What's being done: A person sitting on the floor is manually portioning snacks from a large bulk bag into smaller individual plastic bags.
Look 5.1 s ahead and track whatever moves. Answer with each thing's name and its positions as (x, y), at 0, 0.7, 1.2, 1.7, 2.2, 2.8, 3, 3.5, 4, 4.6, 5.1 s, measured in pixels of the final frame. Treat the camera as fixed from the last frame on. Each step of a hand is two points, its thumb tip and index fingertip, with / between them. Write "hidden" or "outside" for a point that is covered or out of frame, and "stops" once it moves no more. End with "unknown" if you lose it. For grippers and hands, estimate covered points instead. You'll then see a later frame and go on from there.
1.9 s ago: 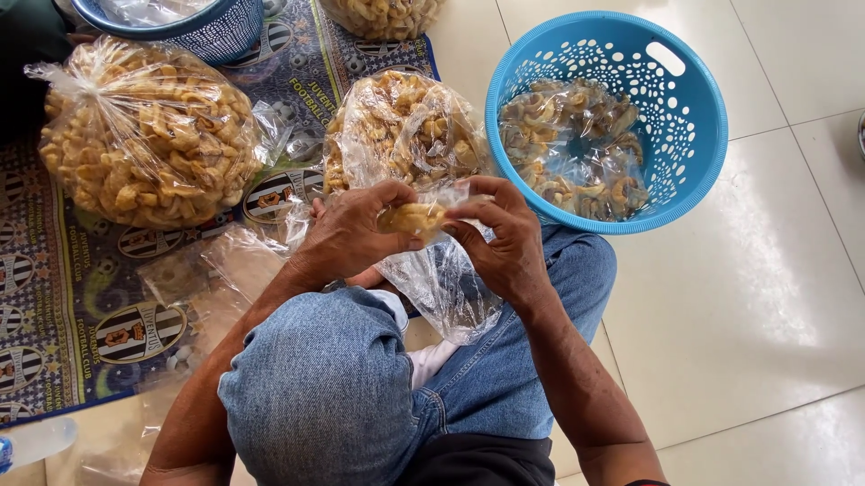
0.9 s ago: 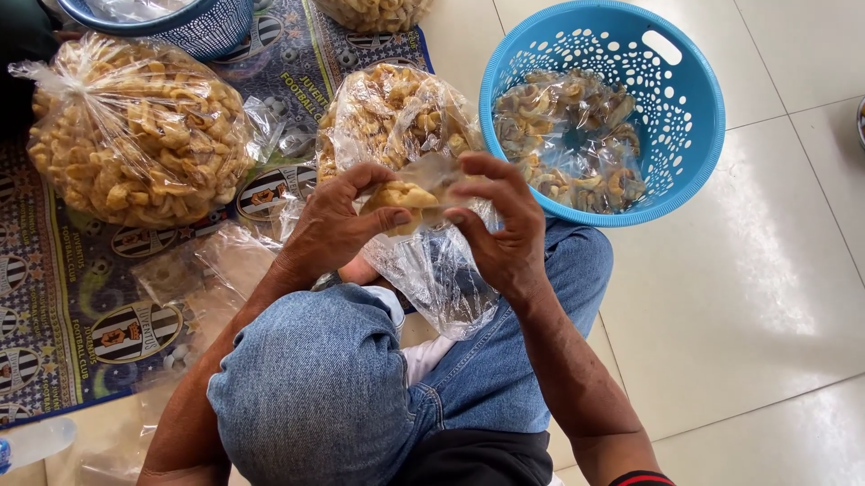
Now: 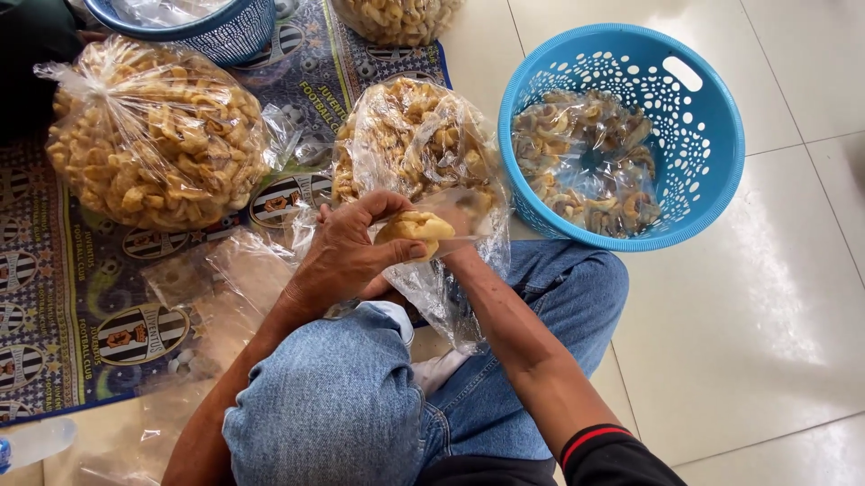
small clear bag filled with snacks: (419, 231) (415, 224) (407, 220) (420, 224) (410, 216) (397, 200) (402, 207) (401, 215) (402, 214) (405, 220) (418, 225)
pale chunky snack piece: hidden hidden hidden (484, 212) (482, 216) (459, 207) hidden hidden hidden hidden hidden
left hand: (426, 247)/(415, 217) (414, 242)/(401, 212) (406, 233)/(393, 206) (422, 245)/(411, 210) (411, 236)/(397, 201) (405, 223)/(386, 191) (406, 228)/(389, 196) (405, 233)/(389, 200) (403, 231)/(388, 201) (406, 237)/(392, 204) (421, 250)/(411, 212)
right hand: (422, 205)/(422, 210) (418, 220)/(422, 216) (429, 223)/(427, 220) (497, 229)/(493, 226) (500, 229)/(496, 228) (478, 224)/(472, 223) (458, 219)/(461, 219) (406, 230)/(411, 226) (404, 231)/(410, 228) (410, 236)/(414, 228) (530, 209)/(526, 193)

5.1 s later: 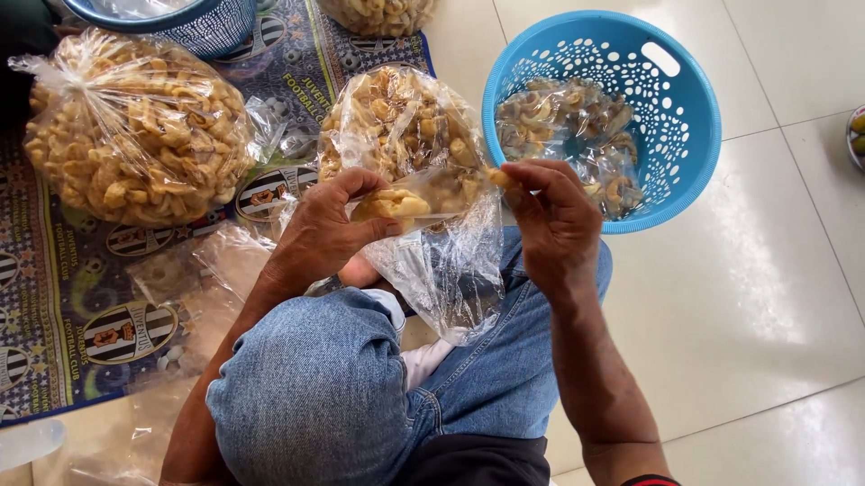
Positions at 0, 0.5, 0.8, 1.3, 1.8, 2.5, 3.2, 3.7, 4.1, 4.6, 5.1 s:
slim golden snack piece: (501, 178) (420, 198) (405, 199) hidden hidden hidden hidden hidden hidden hidden hidden
left hand: (401, 229)/(390, 193) (404, 234)/(393, 198) (400, 229)/(388, 193) (406, 225)/(398, 192) (406, 232)/(404, 191) (395, 209)/(392, 181) (393, 206)/(389, 181) (398, 219)/(387, 184) (402, 224)/(393, 188) (392, 207)/(393, 186) (393, 205)/(394, 187)
right hand: (505, 185)/(500, 169) (438, 198)/(440, 198) (443, 202)/(415, 206) (424, 212)/(412, 194) (419, 209)/(412, 182) (414, 206)/(409, 184) (416, 197)/(416, 203) (411, 204)/(412, 203) (406, 214)/(411, 209) (420, 200)/(418, 201) (412, 201)/(420, 204)

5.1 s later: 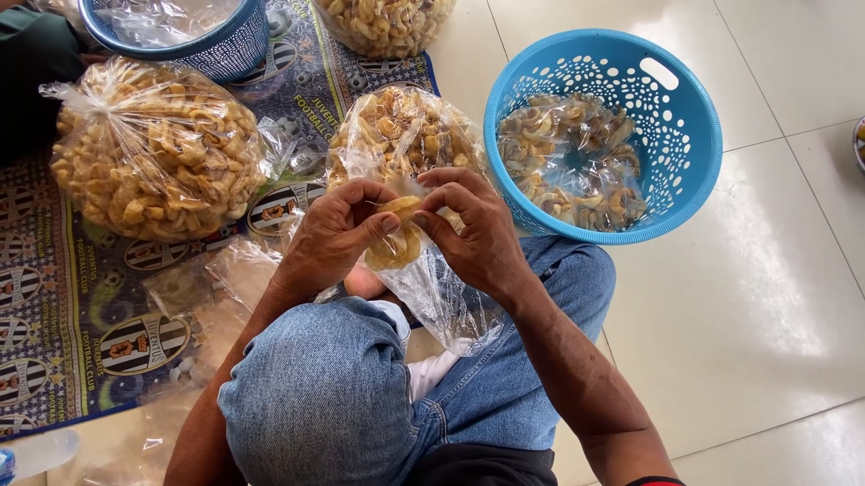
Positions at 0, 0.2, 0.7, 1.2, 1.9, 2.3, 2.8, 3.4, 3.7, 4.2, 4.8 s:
small clear bag filled with snacks: (397, 229) (397, 227) (392, 233) (392, 231) (393, 232) (391, 229) (394, 229) (404, 237) (439, 233) (811, 356) (605, 196)
left hand: (396, 216)/(398, 199) (394, 214)/(398, 198) (395, 218)/(397, 200) (395, 217)/(398, 202) (401, 226)/(398, 201) (401, 225)/(397, 200) (399, 224)/(396, 201) (402, 229)/(402, 200) (398, 227)/(399, 196) (398, 233)/(404, 218) (399, 236)/(408, 217)
right hand: (415, 212)/(423, 215) (462, 191)/(450, 199) (422, 220)/(418, 205) (471, 203)/(457, 208) (405, 237)/(428, 225) (404, 230)/(418, 229) (478, 185)/(476, 188) (407, 242)/(419, 203) (441, 221)/(440, 212) (837, 316)/outside (603, 176)/(601, 172)

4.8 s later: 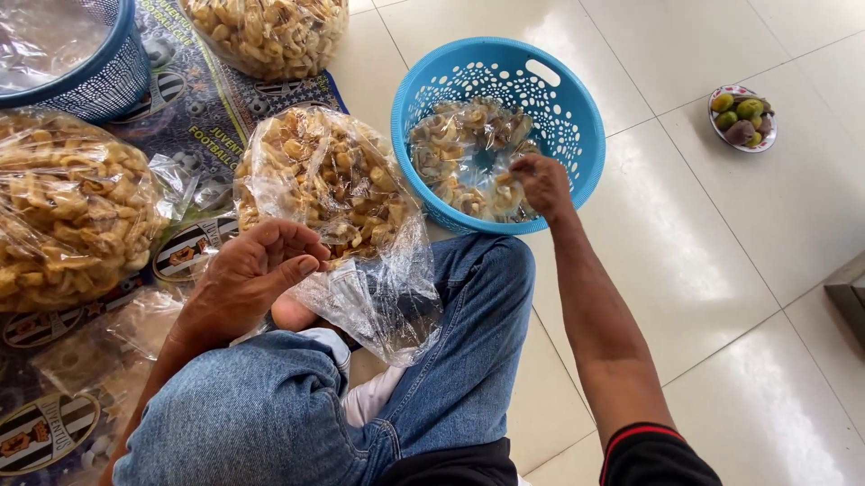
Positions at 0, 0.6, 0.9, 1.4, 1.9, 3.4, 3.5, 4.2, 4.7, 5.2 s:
small clear bag filled with snacks: (506, 193) (498, 197) (476, 220) stops
small empty clear plastic bag: (151, 321) (151, 321) (151, 321) (177, 326) (174, 320) (321, 237) (329, 236) (343, 252) (341, 249) (350, 240)
spare empty clear plastic bags: (149, 328) (149, 328) (149, 328) (174, 331) (171, 326) (316, 251) (324, 251) (335, 274) (327, 284) (336, 284)
left hand: (312, 263)/(320, 242) (312, 257)/(320, 236) (260, 227)/(259, 211) (221, 333)/(167, 341) (208, 330)/(156, 344) (273, 245)/(274, 226) (275, 237)/(272, 211) (301, 230)/(299, 204) (301, 228)/(297, 221) (327, 283)/(310, 240)
right hand: (511, 173)/(509, 170) (508, 172)/(508, 162) (483, 183)/(490, 169) (484, 189)/(490, 175) (486, 190)/(490, 176) (366, 220)/(376, 190) (374, 221)/(386, 189) (383, 235)/(398, 199) (358, 247)/(362, 216) (378, 235)/(382, 232)

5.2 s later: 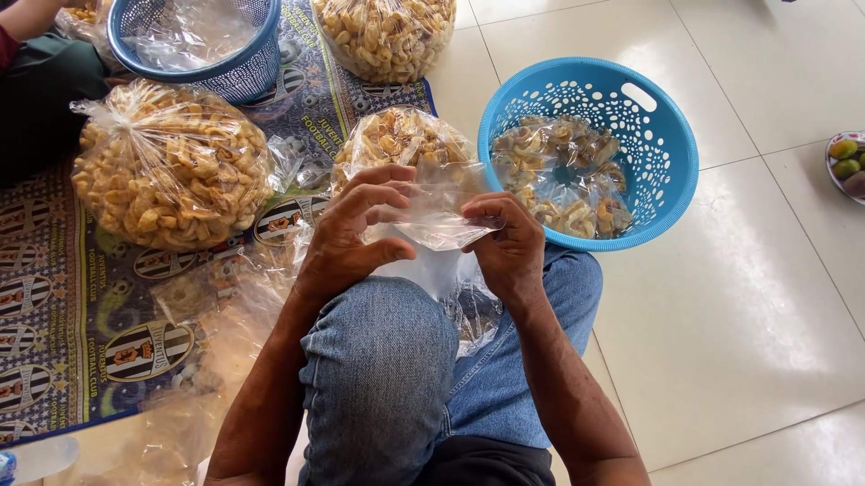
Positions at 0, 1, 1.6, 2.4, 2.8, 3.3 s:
small empty clear plastic bag: (443, 211) (476, 191) (481, 189) (473, 185) (453, 191) (442, 250)
spare empty clear plastic bags: (430, 243) (367, 225) (260, 294) (248, 294) stops
left hand: (416, 246)/(406, 208) (342, 216)/(337, 217) (246, 304)/(232, 308) (426, 203)/(429, 154) (426, 192)/(427, 136) (449, 209)/(450, 191)
right hand: (461, 218)/(466, 215) (527, 186)/(529, 176) (535, 191)/(545, 175) (531, 190)/(544, 168) (455, 237)/(462, 212) (468, 226)/(475, 223)

